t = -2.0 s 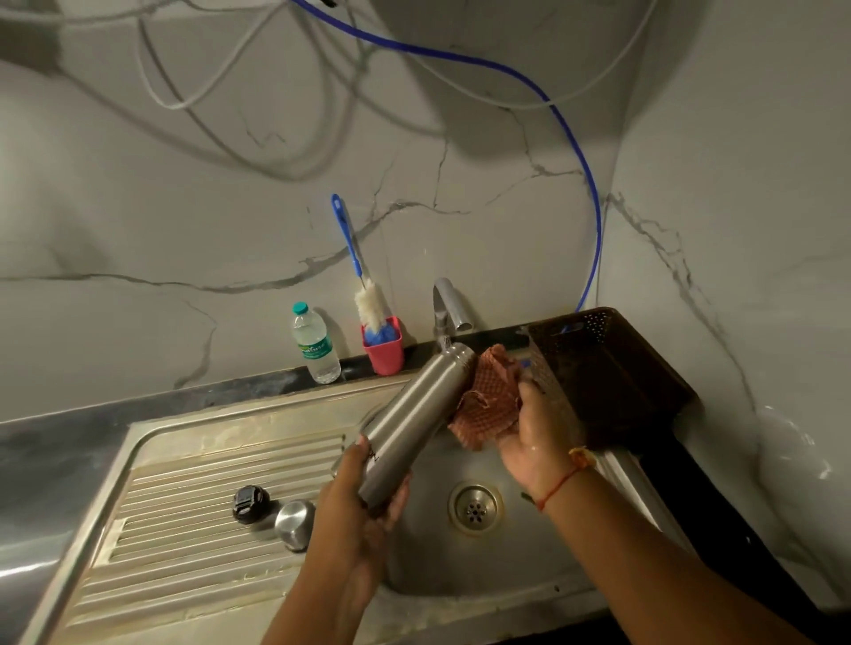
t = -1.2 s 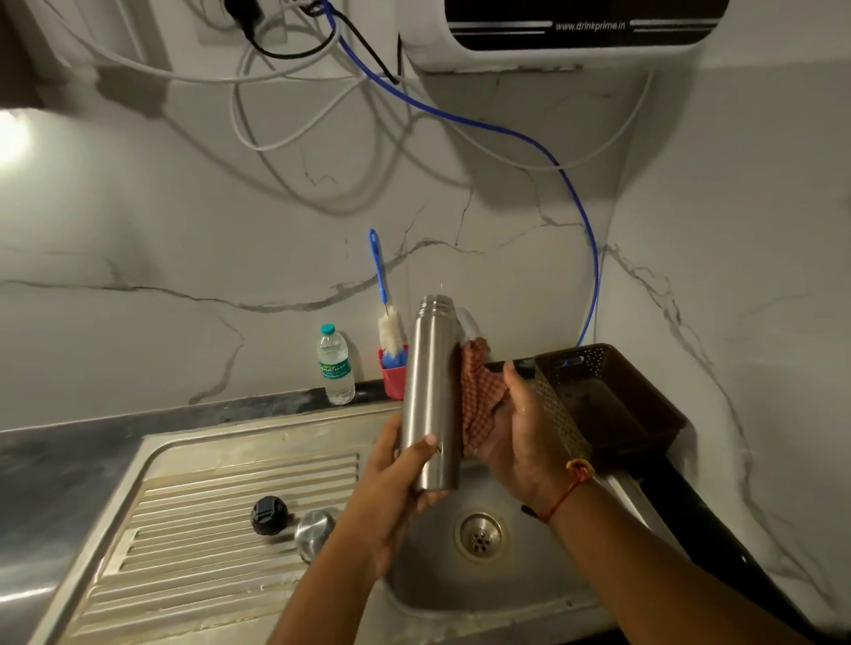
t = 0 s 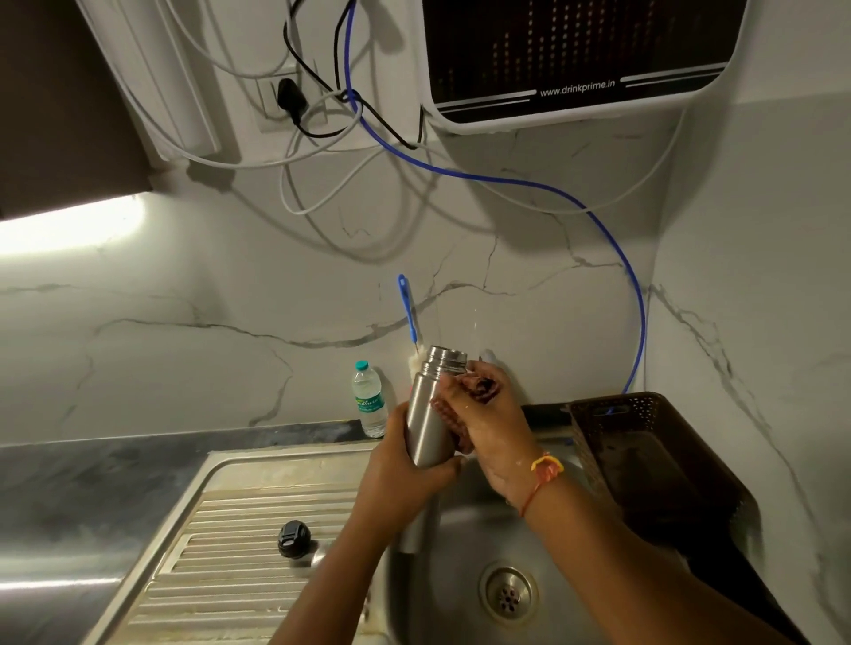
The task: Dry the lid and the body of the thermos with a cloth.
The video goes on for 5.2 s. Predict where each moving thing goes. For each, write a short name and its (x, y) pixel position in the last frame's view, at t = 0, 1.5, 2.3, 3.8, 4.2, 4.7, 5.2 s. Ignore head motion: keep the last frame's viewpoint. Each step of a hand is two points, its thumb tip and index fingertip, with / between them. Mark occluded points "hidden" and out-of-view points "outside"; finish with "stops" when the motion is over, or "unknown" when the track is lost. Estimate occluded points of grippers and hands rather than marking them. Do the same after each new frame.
stainless steel thermos body: (428, 439) (405, 448) (411, 478) (404, 430) (410, 424) (401, 414) (412, 460)
red checkered cloth: (472, 395) (473, 420) (472, 427) (493, 431) (493, 427) (512, 446) (494, 424)
left hand: (469, 464)/(423, 402) (417, 480)/(422, 408) (433, 510)/(444, 448) (425, 457)/(430, 388) (421, 459)/(422, 390) (412, 440)/(420, 384) (418, 495)/(441, 432)
right hand: (439, 379)/(457, 360) (456, 400)/(455, 388) (468, 403)/(464, 396) (478, 364)/(481, 360) (478, 357)/(488, 351) (473, 411)/(468, 430) (485, 428)/(484, 415)

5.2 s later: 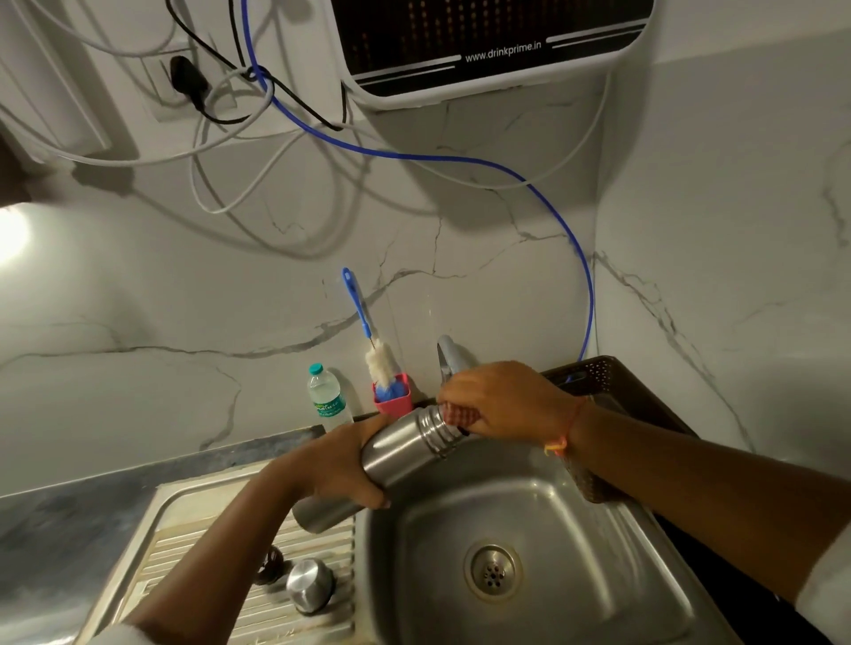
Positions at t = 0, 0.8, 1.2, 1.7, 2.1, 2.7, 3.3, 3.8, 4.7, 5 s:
stainless steel thermos body: (379, 465) (371, 406) (410, 436) (421, 448) (423, 415) (427, 425) (436, 412) (442, 389) (447, 369) (467, 380)
red checkered cloth: (459, 415) (484, 410) (458, 397) (466, 387) (466, 367) (473, 360) (486, 338) (477, 320) (486, 333) (432, 347)
left hand: (390, 500)/(406, 430) (395, 432)/(362, 382) (441, 451)/(410, 394) (448, 460)/(444, 411) (462, 451)/(414, 395) (444, 448)/(445, 414) (447, 440)/(482, 435) (488, 439)/(435, 377) (487, 417)/(446, 372) (467, 404)/(506, 415)
right hand: (450, 421)/(448, 407) (473, 362)/(449, 389) (458, 370)/(443, 356) (424, 412)/(435, 360) (428, 371)/(454, 345) (431, 371)/(432, 348) (448, 342)/(426, 338) (432, 329)/(461, 302) (448, 335)/(447, 325) (496, 309)/(441, 304)

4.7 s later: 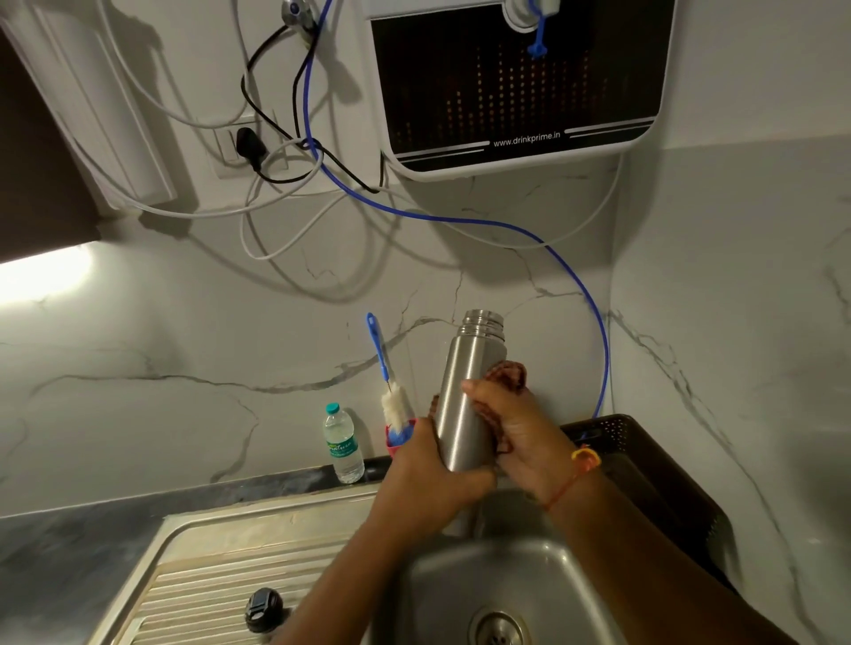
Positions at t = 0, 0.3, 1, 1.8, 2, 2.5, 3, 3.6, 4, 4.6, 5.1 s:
stainless steel thermos body: (464, 419) (483, 431) (465, 401) (477, 404) (479, 393) (471, 393) (426, 405) (403, 394) (406, 397) (432, 417) (398, 468)
red checkered cloth: (503, 386) (451, 396) (503, 383) (515, 389) (512, 389) (504, 396) (443, 424) (451, 484) (474, 479) (513, 456) (466, 560)
left hand: (501, 469)/(462, 421) (484, 455)/(520, 469) (491, 460)/(457, 437) (460, 427)/(478, 445) (491, 453)/(453, 430) (447, 396)/(442, 404) (446, 367)/(423, 360) (383, 348)/(390, 360) (422, 369)/(374, 357) (433, 382)/(395, 381) (419, 438)/(378, 436)
right hand: (466, 386)/(465, 375) (514, 364)/(461, 355) (452, 389)/(458, 375) (485, 383)/(470, 384) (466, 385)/(486, 372) (463, 401)/(463, 384) (410, 465)/(439, 388) (450, 413)/(420, 423) (494, 400)/(458, 404) (521, 427)/(469, 425) (486, 495)/(441, 503)

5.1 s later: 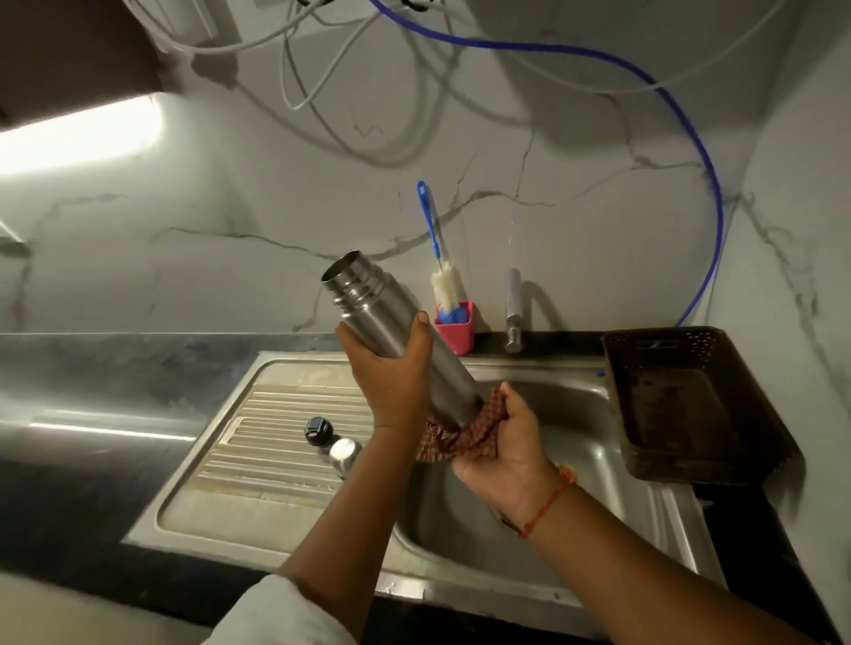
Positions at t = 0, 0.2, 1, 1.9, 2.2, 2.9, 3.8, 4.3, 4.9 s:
stainless steel thermos body: (403, 340) (366, 355) (240, 421) (257, 433) stops
red checkered cloth: (465, 434) (478, 416) (384, 440) (363, 451) (382, 457) (379, 441) (463, 425) (407, 378) (452, 406)
steel cup-shaped thermos lid: (344, 455) (344, 455) (344, 455) (344, 455) (340, 455) (363, 433) (431, 424) (396, 377) (434, 377)
left hand: (425, 315)/(379, 306) (394, 342)/(341, 323) (261, 415)/(221, 404) (281, 465)/(244, 447) (333, 469)/(331, 456) (361, 463)/(351, 418) (408, 412)/(408, 376) (371, 373)/(408, 369) (419, 390)/(409, 347)
right hand: (499, 382)/(451, 380) (515, 380)/(458, 386) (405, 398)/(379, 410) (363, 424)/(366, 430) (383, 437)/(393, 432) (377, 415)/(385, 407) (403, 392)/(402, 391) (416, 401)/(407, 376) (439, 338)/(422, 356)

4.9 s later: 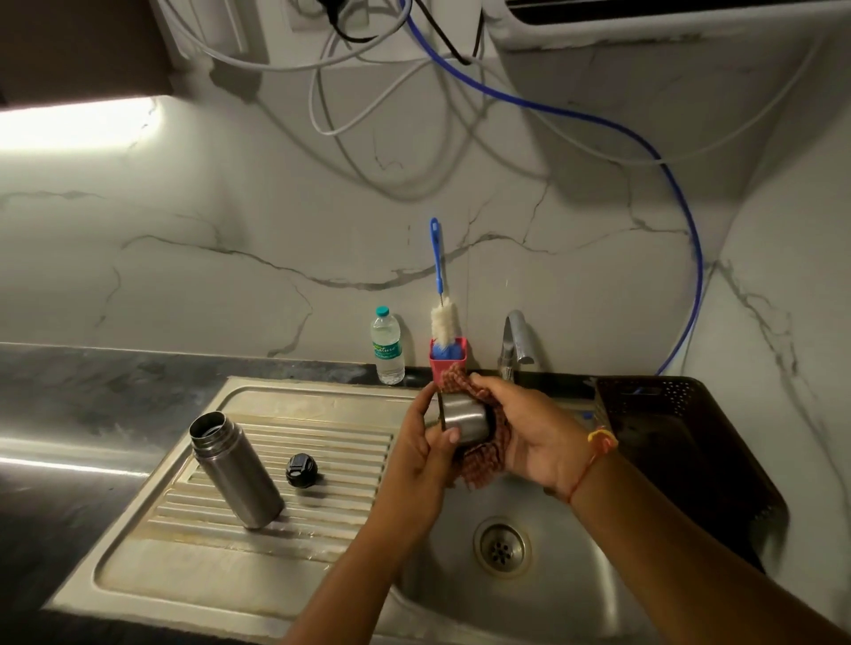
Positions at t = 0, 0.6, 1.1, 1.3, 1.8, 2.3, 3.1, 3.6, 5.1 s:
red checkered cloth: (483, 450) (480, 449) (484, 448) (469, 457) (482, 412) (472, 381) (435, 436) (459, 402) (450, 471)
steel cup-shaped thermos lid: (464, 418) (454, 415) (466, 417) (445, 418) (468, 420) (473, 422) (435, 405) (431, 407) (438, 396)
left hand: (455, 432)/(442, 386) (448, 447)/(444, 392) (465, 468)/(464, 396) (447, 463)/(459, 406) (459, 456)/(485, 408) (489, 458)/(462, 400) (420, 381)/(453, 394) (422, 374)/(440, 389) (431, 362)/(444, 371)
right hand: (472, 378)/(450, 395) (470, 388)/(471, 366) (479, 397)/(459, 407) (482, 402)/(465, 408) (489, 392)/(462, 396) (514, 385)/(464, 392) (444, 430)/(427, 406) (447, 437)/(448, 404) (432, 408)/(430, 399)

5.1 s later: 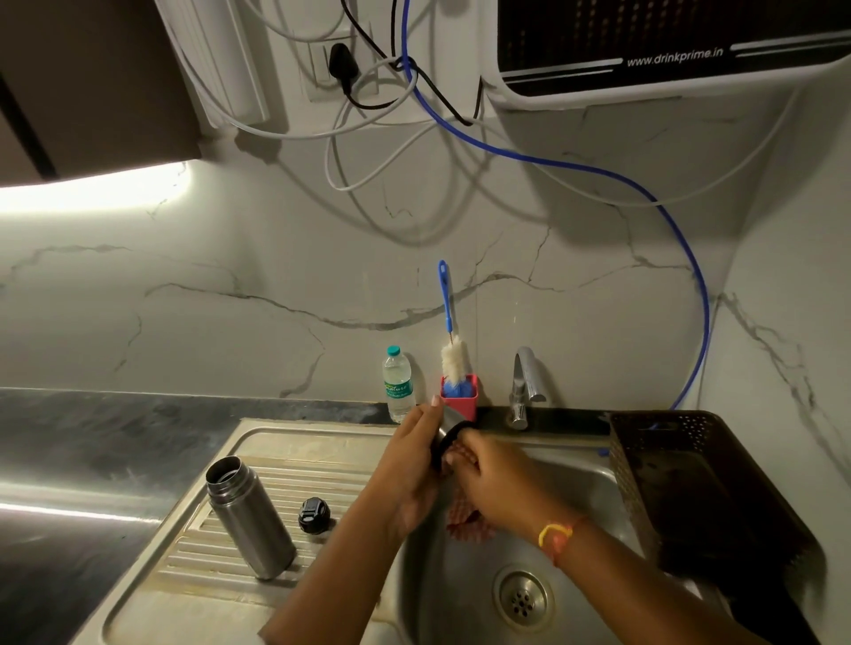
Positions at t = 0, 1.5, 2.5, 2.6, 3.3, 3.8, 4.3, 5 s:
red checkered cloth: (467, 516) hidden (399, 567) (396, 567) (381, 560) (400, 552) (445, 501) (515, 493)
steel cup-shaped thermos lid: (452, 438) (416, 467) (328, 550) (333, 546) (331, 556) (329, 565) stops
black thermos stopper: (314, 515) (314, 515) (314, 515) (314, 515) (314, 515) (356, 496) (411, 470) (466, 472)
left hand: (444, 404)/(457, 412) (419, 439)/(428, 438) (352, 572)/(328, 536) (355, 569)/(331, 527) (341, 539)/(322, 511) (325, 507)/(330, 493) (403, 475)/(409, 463) (455, 471)/(474, 458)
right hand: (446, 450)/(444, 440) (420, 484)/(415, 473) (396, 536)/(397, 525) (392, 538)/(395, 525) (378, 540)/(385, 519) (402, 541)/(409, 517) (465, 472)/(450, 459) (501, 454)/(492, 433)

